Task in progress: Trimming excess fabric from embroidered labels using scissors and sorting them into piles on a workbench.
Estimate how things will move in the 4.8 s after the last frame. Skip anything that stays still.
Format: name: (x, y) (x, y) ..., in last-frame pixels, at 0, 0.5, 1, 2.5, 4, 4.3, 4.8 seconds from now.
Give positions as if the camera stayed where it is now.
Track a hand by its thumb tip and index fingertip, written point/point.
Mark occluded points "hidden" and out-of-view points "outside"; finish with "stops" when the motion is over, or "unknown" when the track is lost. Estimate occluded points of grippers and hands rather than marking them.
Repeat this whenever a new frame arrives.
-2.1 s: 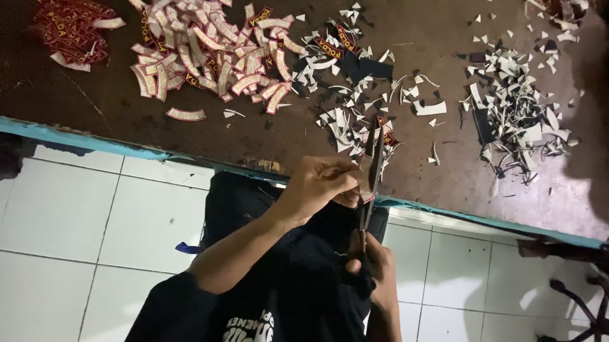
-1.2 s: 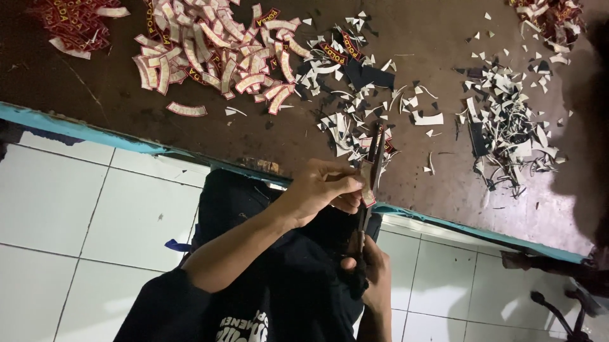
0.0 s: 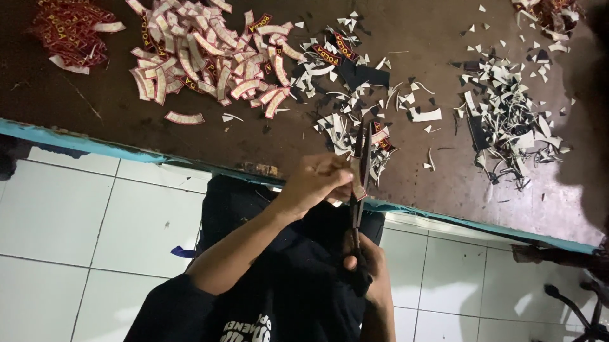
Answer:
large black scissors: (358, 209) (362, 210) (369, 203) (397, 220) (369, 221) stops
curved red-edged embroidered label: (379, 136) (379, 136) (379, 136) (388, 114) (360, 164) stops
left hand: (349, 177)/(353, 176) (354, 174)/(359, 164) (349, 158)/(357, 152) (393, 121)/(389, 117) (363, 166)/(361, 163) (364, 170)/(365, 168) (365, 173)/(365, 174)
right hand: (350, 261)/(350, 261) (353, 265)/(358, 262) (354, 252)/(360, 257) (379, 244)/(372, 255) (374, 283)/(361, 271) (371, 284)/(361, 274) (379, 287)/(363, 274)

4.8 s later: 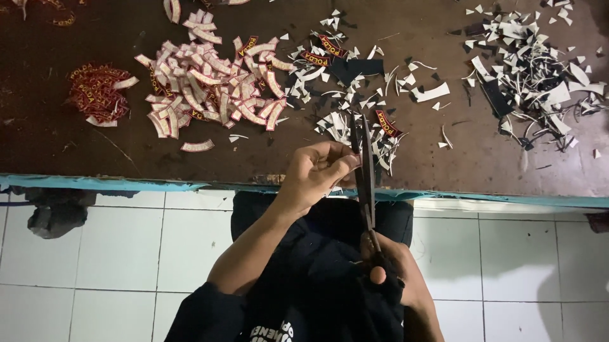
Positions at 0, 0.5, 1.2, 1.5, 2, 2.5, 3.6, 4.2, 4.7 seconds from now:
large black scissors: (368, 210) (367, 208) (375, 202) (383, 207) (361, 213) (362, 212) (364, 209) (357, 213) (350, 213)
curved red-edged embroidered label: (353, 161) (351, 160) (342, 157) (327, 147) (328, 151) (332, 161) (331, 155) (328, 147) (320, 136)
left hand: (354, 164)/(356, 165) (351, 161)/(353, 164) (345, 154)/(349, 144) (331, 155)/(325, 145) (339, 158)/(330, 141) (342, 171)/(341, 147) (342, 164)/(338, 147) (324, 155)/(326, 139) (320, 156)/(319, 143)
right hand: (380, 274)/(375, 265) (374, 270)/(373, 263) (360, 247)/(371, 254) (359, 252)/(360, 245) (363, 273)/(364, 265) (362, 273)/(372, 268) (353, 259)/(369, 263) (365, 271)/(365, 266) (358, 273)/(359, 269)

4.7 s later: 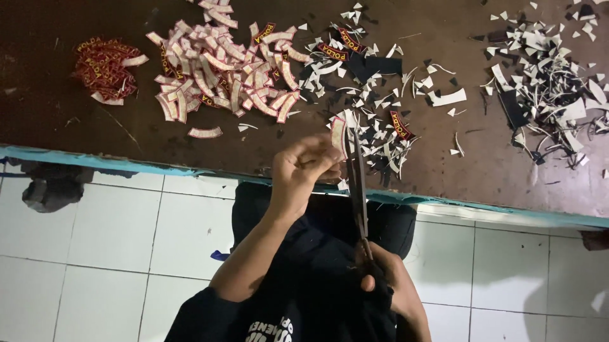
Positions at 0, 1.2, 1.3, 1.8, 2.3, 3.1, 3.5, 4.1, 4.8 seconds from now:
large black scissors: (361, 217) (358, 218) (359, 217) (362, 216) (366, 212) (370, 212) (372, 211) (374, 210) (376, 215)
curved red-edged embroidered label: (339, 136) (343, 155) (344, 155) (353, 161) (356, 159) (359, 168) (361, 172) (362, 178) (369, 193)
left hand: (337, 157)/(336, 143) (338, 177)/(339, 156) (339, 176)/(341, 157) (350, 187)/(350, 165) (356, 184)/(355, 164) (361, 177)/(367, 167) (362, 175)/(370, 169) (368, 181)/(374, 174) (369, 180)/(378, 170)
right hand: (368, 279)/(365, 273) (355, 273)/(361, 270) (355, 274)/(363, 269) (359, 277)/(365, 268) (355, 267)/(367, 265) (357, 273)/(370, 265) (353, 264)/(372, 263) (360, 270)/(373, 261) (364, 277)/(376, 266)

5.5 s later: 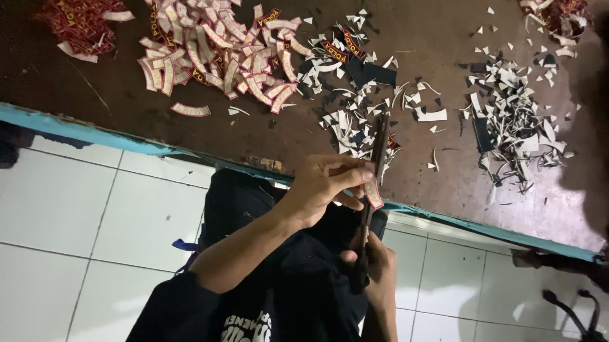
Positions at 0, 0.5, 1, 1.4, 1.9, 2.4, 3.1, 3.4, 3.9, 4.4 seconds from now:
large black scissors: (367, 211) (385, 213) (381, 214) (383, 216) (382, 211) (370, 217) (373, 216) (372, 215) (369, 214) (387, 211)
curved red-edged embroidered label: (372, 190) (320, 147) (280, 114) stops
curved red-edged embroidered label: (391, 141) (391, 141) (387, 133) (400, 114) (385, 123) (378, 150) (375, 160) (374, 160) (370, 161) (371, 146)
left hand: (369, 175)/(374, 169) (284, 104)/(266, 72) (388, 137)/(382, 117) (408, 114)/(397, 112) (371, 124)/(375, 125) (375, 156)/(370, 159) (371, 168)/(372, 165) (376, 168)/(375, 165) (376, 164)/(376, 164) (369, 155)/(375, 149)
right hand: (342, 252)/(356, 258) (360, 246)/(358, 244) (359, 252)/(360, 248) (360, 248)/(360, 249) (368, 256)/(355, 258) (372, 276)/(354, 265) (375, 281)/(358, 267) (372, 277)/(359, 267) (362, 267)/(358, 266) (375, 261)/(364, 258)

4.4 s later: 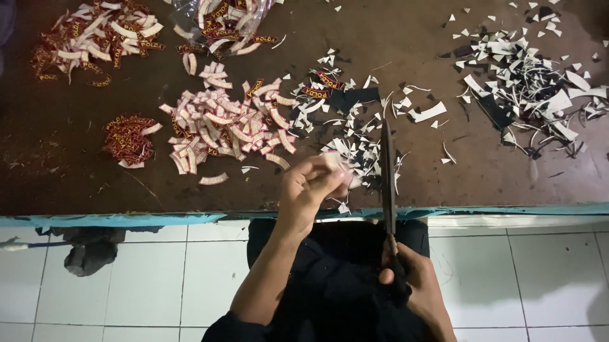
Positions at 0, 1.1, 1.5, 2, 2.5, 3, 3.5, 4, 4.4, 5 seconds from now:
large black scissors: (390, 219) (365, 226) (365, 226) (366, 226) (366, 225) (368, 223) (367, 227) stops
curved red-edged embroidered label: (337, 166) (328, 171) (327, 172) (328, 172) (327, 170) (326, 169) (336, 155) (340, 154) (343, 156) (344, 159)
left hand: (340, 174)/(344, 166) (340, 177)/(333, 170) (339, 180)/(335, 170) (340, 184)/(332, 169) (339, 183)/(331, 167) (341, 177)/(335, 173) (334, 176)/(333, 163) (338, 177)/(338, 169) (340, 179)/(341, 174) (342, 178)/(343, 176)
right hand: (385, 270)/(385, 271) (368, 282)/(376, 280) (367, 280)/(377, 280) (372, 285)/(377, 280) (368, 281)/(376, 277) (364, 272)/(374, 275) (376, 285)/(377, 279) (372, 284)/(376, 281) stops

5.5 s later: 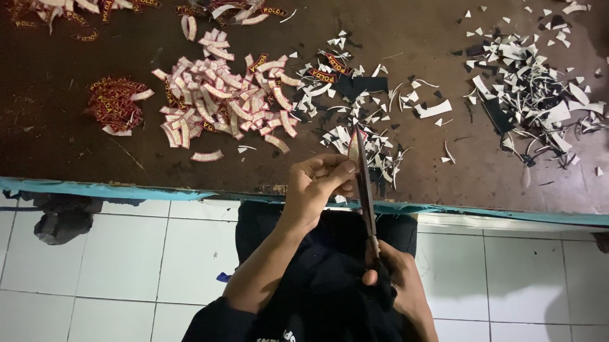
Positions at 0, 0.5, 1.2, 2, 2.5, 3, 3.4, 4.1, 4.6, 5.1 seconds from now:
curved red-edged embroidered label: (355, 149) (365, 160) (368, 164) (368, 180) (371, 183) (372, 186) (373, 186) (373, 193) (376, 195) (377, 196)
left hand: (352, 167)/(355, 166) (361, 177)/(364, 177) (364, 179)/(371, 179) (366, 183)/(367, 180) (368, 184)/(371, 179) (370, 188)/(373, 185) (372, 187)/(376, 188) (369, 183)/(372, 179) (370, 183)/(372, 187) (370, 181)/(376, 182)
right hand: (364, 273)/(372, 271) (371, 274)/(372, 268) (362, 265)/(373, 266) (371, 279)/(376, 273) (366, 275)/(374, 270) (379, 287)/(381, 273) (374, 283)/(379, 273) (377, 286)/(376, 273) (371, 278)/(378, 271) (368, 268)/(378, 268)

